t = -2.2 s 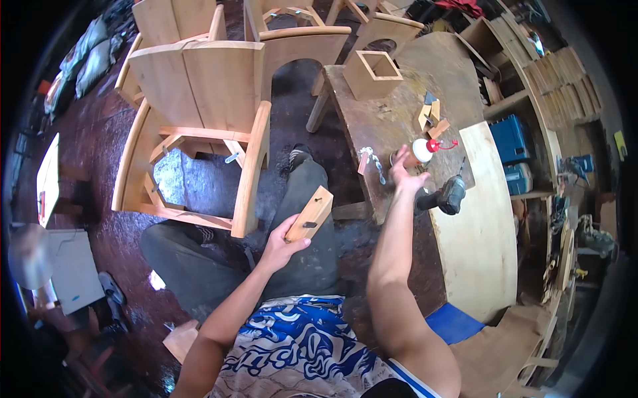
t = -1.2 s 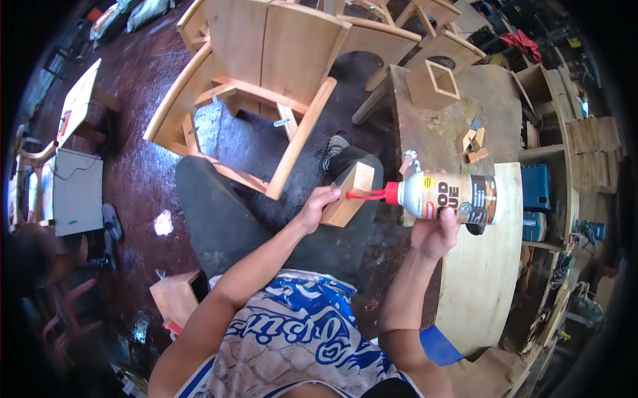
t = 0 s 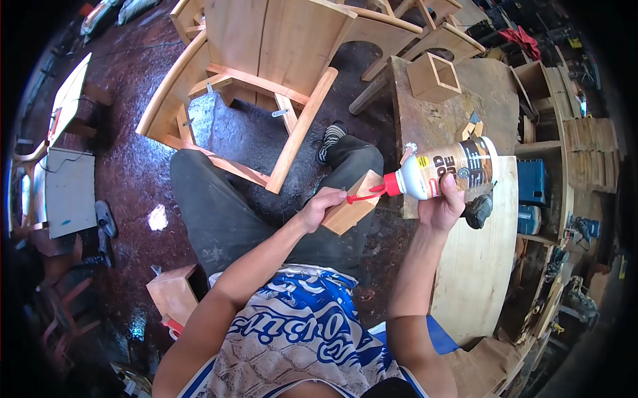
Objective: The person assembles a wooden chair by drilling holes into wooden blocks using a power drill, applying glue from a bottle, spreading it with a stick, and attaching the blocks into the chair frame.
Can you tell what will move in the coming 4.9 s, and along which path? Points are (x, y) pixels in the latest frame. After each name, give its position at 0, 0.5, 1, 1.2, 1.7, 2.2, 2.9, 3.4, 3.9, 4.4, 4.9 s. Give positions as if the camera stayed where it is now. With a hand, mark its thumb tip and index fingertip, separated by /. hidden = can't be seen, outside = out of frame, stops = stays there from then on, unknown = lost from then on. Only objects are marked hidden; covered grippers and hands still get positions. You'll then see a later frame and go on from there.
angled wooden block with metal tab: (354, 203) (356, 204) (356, 202) (353, 184) (364, 169) (362, 177) (372, 170) (360, 164) (364, 176) (355, 185) (355, 187)
wood glue bottle with red nozzle: (444, 170) (450, 171) (448, 181) (450, 187) (446, 194) (459, 198) (466, 164) stops
flat glue spreading stick: (407, 155) (407, 155) (407, 155) (407, 155) (407, 155) (407, 155) (407, 155) (409, 156) (425, 162) (386, 165) (387, 171)
left hand: (341, 194)/(357, 206) (342, 195)/(358, 205) (344, 191)/(361, 202) (341, 171)/(362, 178) (347, 153)/(370, 156) (349, 160)/(369, 167) (361, 157)/(379, 170) (343, 150)/(367, 161) (348, 165)/(368, 176) (340, 181)/(357, 192) (342, 185)/(353, 194)
right hand: (451, 179)/(451, 153) (454, 179)/(457, 156) (453, 192)/(460, 159) (459, 202)/(461, 162) (451, 212)/(456, 163) (449, 223)/(468, 173) (464, 172)/(457, 153) (409, 166)/(411, 163) (435, 176)/(433, 172) (402, 183)/(404, 177) (404, 185)/(404, 179)

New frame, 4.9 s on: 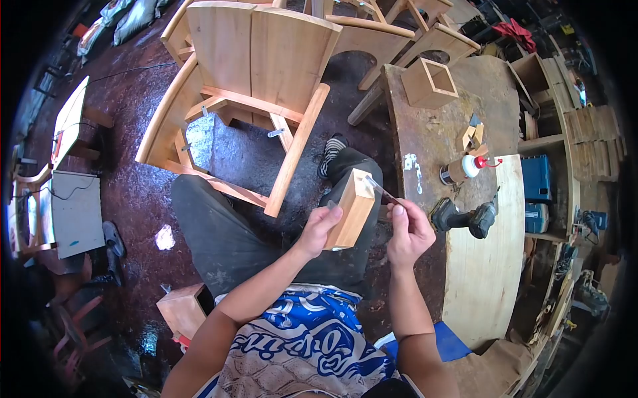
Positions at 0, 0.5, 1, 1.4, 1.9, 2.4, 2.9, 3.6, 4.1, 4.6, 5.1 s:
angled wooden block with metal tab: (350, 209) (352, 212) (350, 213) (347, 223) (347, 221) (349, 184) (350, 184) (355, 192) (355, 189) (356, 178) (353, 190)
flat glue spreading stick: (382, 191) (375, 198) (381, 206) (385, 203) (385, 207) (379, 217) (381, 219) (375, 221) (374, 225) (411, 195) (371, 208)
left hand: (337, 209)/(349, 216) (337, 205)/(355, 218) (330, 205)/(352, 215) (329, 211)/(355, 222) (331, 211)/(353, 224) (329, 172)/(355, 175) (327, 171)/(350, 174) (334, 174)/(358, 180) (335, 173)/(359, 179) (337, 159)/(360, 171) (342, 168)/(355, 182)
right hand: (398, 207)/(398, 200) (391, 214)/(393, 212) (398, 219)/(399, 216) (403, 221)/(403, 216) (402, 220)/(403, 217) (387, 235)/(392, 233) (388, 237)/(394, 235) (387, 238)/(391, 234) (387, 239)/(388, 236) (424, 212)/(425, 209) (391, 221)/(391, 216)

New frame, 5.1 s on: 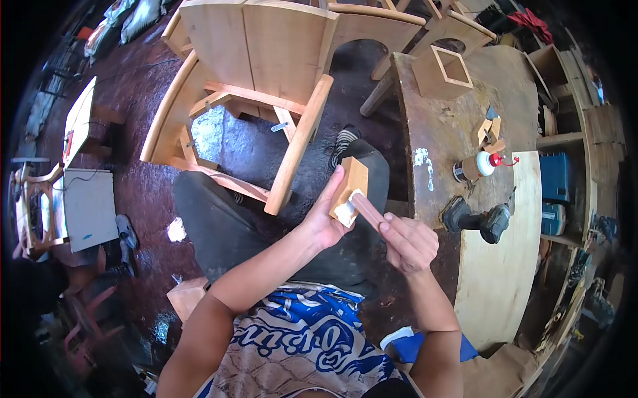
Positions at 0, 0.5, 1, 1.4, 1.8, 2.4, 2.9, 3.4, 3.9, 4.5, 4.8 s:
angled wooden block with metal tab: (350, 190) (350, 197) (350, 197) (348, 192) (327, 181) (331, 180) (332, 174) (323, 169) (321, 168) (328, 187) (357, 179)
flat glue spreading stick: (368, 211) (362, 212) (395, 202) (375, 211) (439, 186) (353, 197) (346, 204) (362, 187) (421, 183) stops
left hand: (337, 166)/(353, 182) (337, 171)/(354, 187) (329, 171)/(357, 186) (323, 167)/(358, 181) (302, 163)/(333, 173) (304, 165)/(342, 172) (307, 168)/(342, 170) (310, 172)/(330, 166) (294, 166)/(320, 161) (313, 175)/(339, 172) (363, 177)/(360, 180)
right hand: (389, 227)/(387, 222) (384, 232)/(378, 225) (416, 216)/(414, 207) (393, 217)/(388, 212) (449, 202)/(445, 195) (364, 221)/(365, 216) (358, 225)/(359, 223) (368, 212)/(372, 209) (429, 200)/(429, 198) (409, 203)/(415, 189) (410, 216)/(410, 208)

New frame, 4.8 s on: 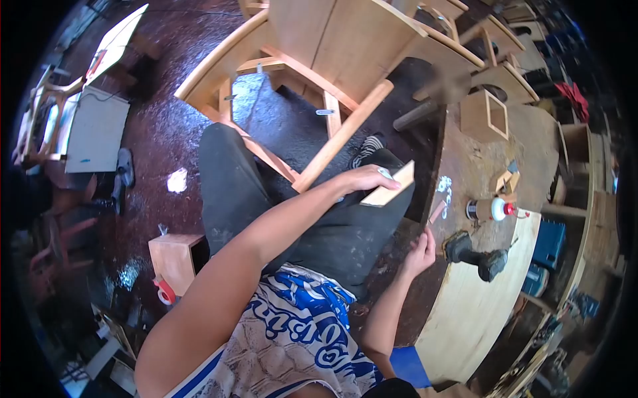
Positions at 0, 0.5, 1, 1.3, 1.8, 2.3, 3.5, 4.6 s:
angled wooden block with metal tab: (391, 186) (372, 173) (272, 142) (233, 135) (228, 124) (228, 121) (253, 130) (250, 112)
wooden armchair frame: (299, 82) (299, 82) (293, 79) (298, 77) (303, 90) (309, 88) (337, 110) (341, 107)
left hand: (399, 186)/(393, 188) (369, 178)/(381, 170) (273, 149)/(275, 143) (232, 135)/(235, 132) (226, 126)/(231, 125) (225, 122)/(231, 120) (249, 138)/(253, 123) (247, 123)/(250, 106)
right hand: (424, 235)/(425, 227) (428, 210)/(429, 203) (406, 41)/(428, 39) (401, 18)/(404, 16) (415, 49)/(422, 52) (384, 34)/(405, 34) (448, 124)/(460, 122) (448, 136)/(464, 136)

